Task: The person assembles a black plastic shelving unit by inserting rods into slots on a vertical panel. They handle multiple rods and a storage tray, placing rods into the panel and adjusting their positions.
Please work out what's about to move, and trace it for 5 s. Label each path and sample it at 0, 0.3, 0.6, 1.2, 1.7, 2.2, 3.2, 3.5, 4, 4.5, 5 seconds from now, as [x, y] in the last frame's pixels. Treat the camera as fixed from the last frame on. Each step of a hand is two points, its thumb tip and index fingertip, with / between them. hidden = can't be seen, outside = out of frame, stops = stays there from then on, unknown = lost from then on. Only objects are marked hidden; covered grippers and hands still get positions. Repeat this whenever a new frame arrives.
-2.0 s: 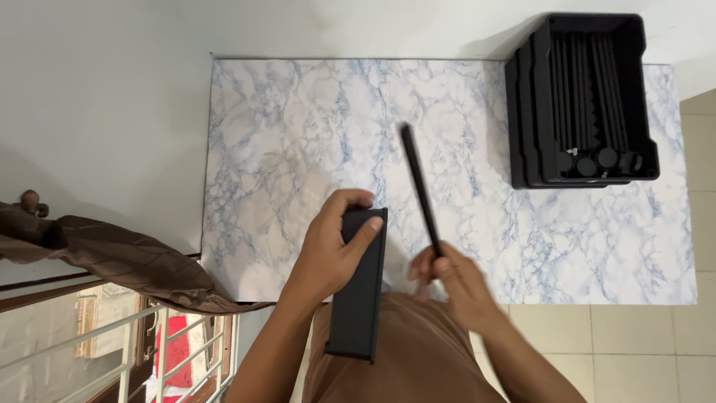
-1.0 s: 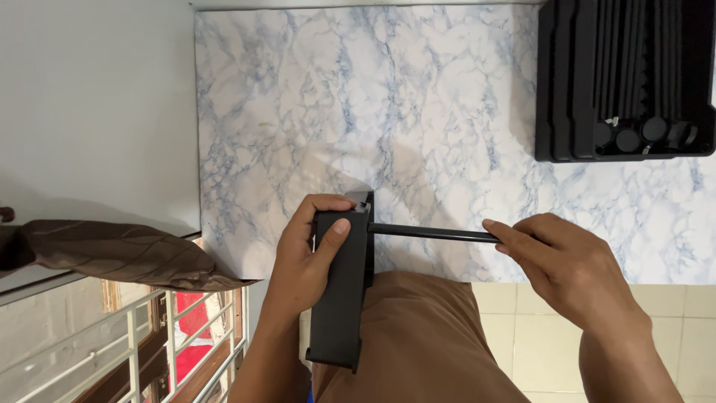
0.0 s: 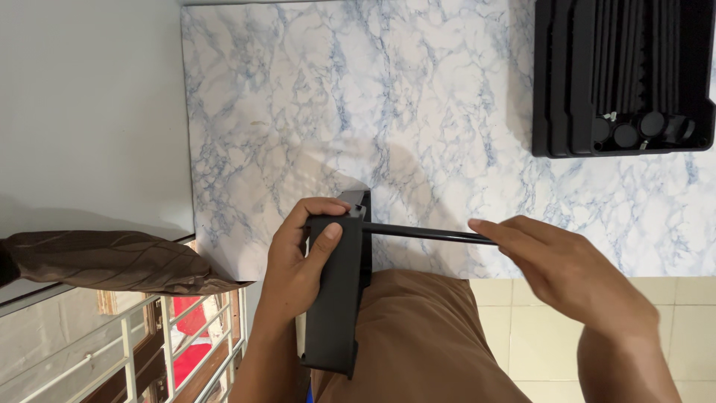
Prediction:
black perforated plastic shelf tray: [336, 287] [334, 284] [336, 283] [333, 281] [338, 279] [340, 280] [351, 280] [350, 282] [351, 290] [351, 298] [346, 296]
black rod: [456, 236] [510, 197] [479, 226] [463, 227] [467, 226] [481, 215] [479, 213] [479, 212] [475, 219] [477, 222] [468, 214]
left hand: [336, 226]/[340, 212] [316, 215]/[323, 206] [322, 217]/[329, 208] [318, 211]/[329, 193] [334, 196]/[346, 193] [340, 196]/[353, 196] [350, 205]/[363, 208] [350, 202]/[363, 205] [378, 254]/[351, 200] [377, 251]/[358, 212] [370, 245]/[347, 209]
right hand: [509, 252]/[473, 215] [532, 252]/[514, 234] [485, 233]/[469, 213] [433, 232]/[425, 211] [422, 237]/[416, 213] [421, 230]/[412, 204] [404, 226]/[406, 209] [404, 226]/[403, 209] [405, 232]/[406, 211] [382, 233]/[390, 224] [384, 230]/[390, 210]

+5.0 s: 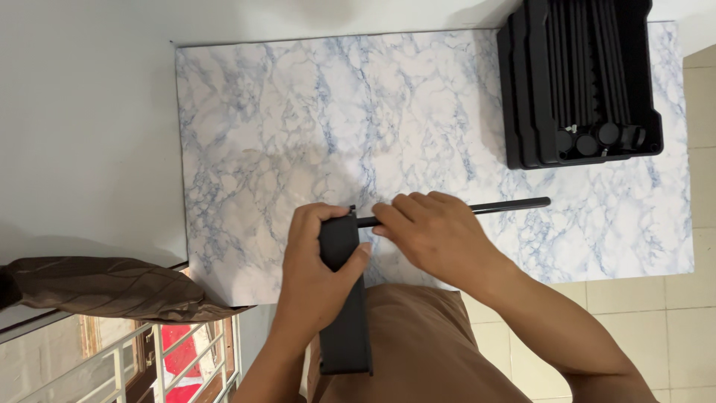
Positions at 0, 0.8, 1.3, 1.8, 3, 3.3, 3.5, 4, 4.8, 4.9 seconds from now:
black rod: [454, 212] [435, 212] [461, 214] [458, 210] [461, 212] [459, 214] [460, 215] [447, 210] [455, 215] [457, 216]
left hand: [366, 246]/[343, 213] [347, 245]/[329, 216] [372, 246]/[353, 215] [370, 245]/[348, 213] [373, 247]/[354, 216] [373, 246]/[353, 216] [374, 247]/[354, 217] [362, 245]/[341, 216] [364, 248]/[344, 218] [367, 248]/[348, 217]
right hand: [378, 232]/[382, 213] [449, 224]/[461, 206] [378, 234]/[379, 216] [371, 227]/[372, 211] [374, 231]/[381, 218] [396, 233]/[403, 211] [396, 229]/[407, 215] [456, 220]/[472, 197] [432, 229]/[443, 207] [411, 233]/[420, 211]

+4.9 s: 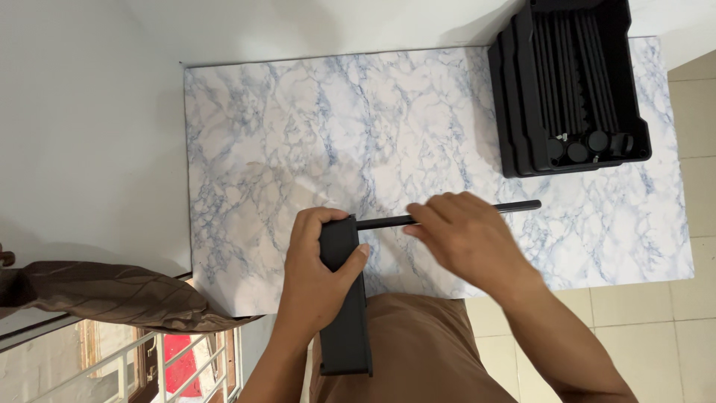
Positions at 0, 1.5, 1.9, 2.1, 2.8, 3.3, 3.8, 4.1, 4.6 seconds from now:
right hand: [405, 233]/[413, 212] [399, 234]/[406, 216] [430, 222]/[447, 216] [431, 221]/[445, 209] [460, 220]/[473, 206] [374, 238]/[372, 222] [368, 235]/[371, 223] [380, 232]/[386, 214] [380, 228]/[388, 215]

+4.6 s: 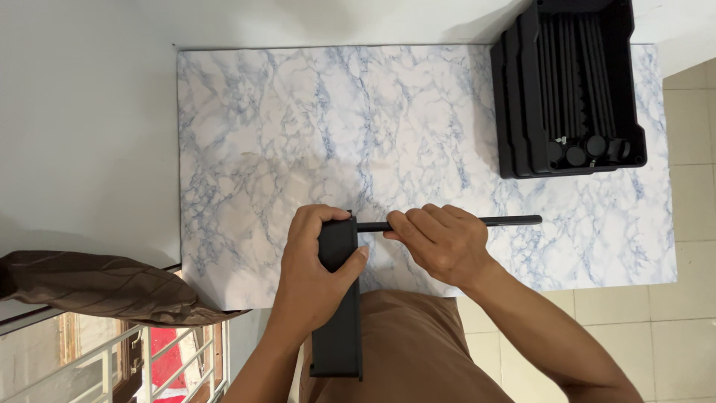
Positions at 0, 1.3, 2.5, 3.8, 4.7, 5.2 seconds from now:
black perforated plastic shelf tray: [338, 298] [346, 291] [341, 293] [357, 292] [350, 291] [345, 290]
black rod: [450, 224] [452, 210] [443, 214] [463, 213] [454, 211] [450, 213]
left hand: [363, 250]/[344, 220] [365, 242]/[345, 213] [359, 242]/[340, 215] [378, 243]/[358, 215] [370, 241]/[351, 214] [366, 240]/[347, 214]
right hand: [385, 226]/[394, 213] [392, 226]/[395, 208] [462, 218]/[477, 208] [381, 231]/[381, 215] [432, 224]/[446, 204] [466, 216]/[484, 209]

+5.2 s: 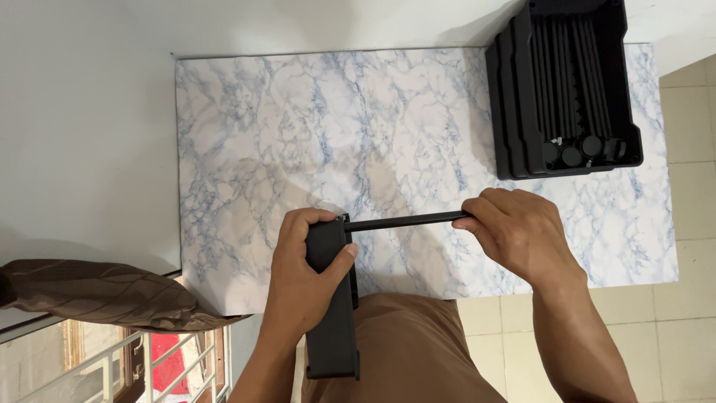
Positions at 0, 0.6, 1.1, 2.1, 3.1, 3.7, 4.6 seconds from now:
black perforated plastic shelf tray: [331, 298] [348, 300] [345, 301] [340, 299] [339, 302] [343, 299] [345, 299]
black rod: [436, 217] [451, 218] [457, 230] [449, 227] stops
left hand: [352, 247]/[332, 221] [369, 248]/[349, 220] [373, 253]/[355, 225] [365, 250]/[345, 220] stops
right hand: [452, 220]/[470, 213] [377, 236]/[374, 223] [377, 243]/[391, 239] [401, 239]/[416, 236] [454, 237]/[460, 229] [379, 233]/[371, 222] [403, 232]/[407, 217]

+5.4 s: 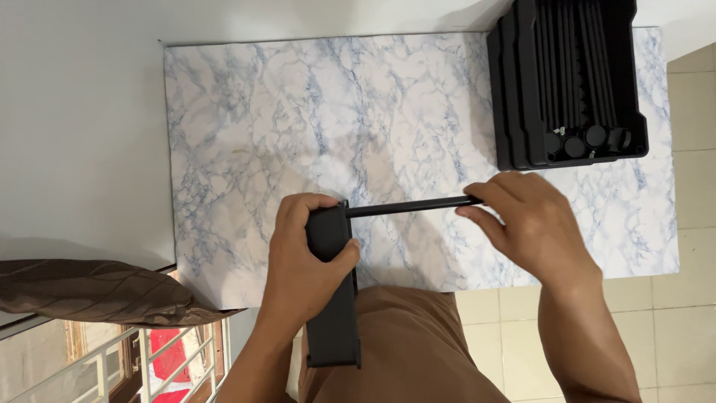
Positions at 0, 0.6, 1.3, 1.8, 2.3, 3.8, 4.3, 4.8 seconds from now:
black perforated plastic shelf tray: [332, 285] [324, 236] [315, 243] [297, 251] [298, 239] [353, 206] stops
black rod: [441, 203] [433, 157] [434, 162] [417, 157] [417, 148] [371, 165] stops
left hand: [353, 241]/[332, 205] [348, 194]/[328, 161] [303, 172]/[284, 147] [267, 249]/[287, 220] [297, 290]/[302, 283] [539, 125]/[530, 102] [539, 128]/[532, 103] [543, 130]/[534, 114]
right hand: [458, 210]/[473, 192] [454, 185]/[461, 155] [345, 316]/[348, 300] [333, 306]/[336, 295] [344, 307]/[342, 289] [589, 141]/[587, 135] [550, 117]/[554, 103] [545, 115]/[552, 108]

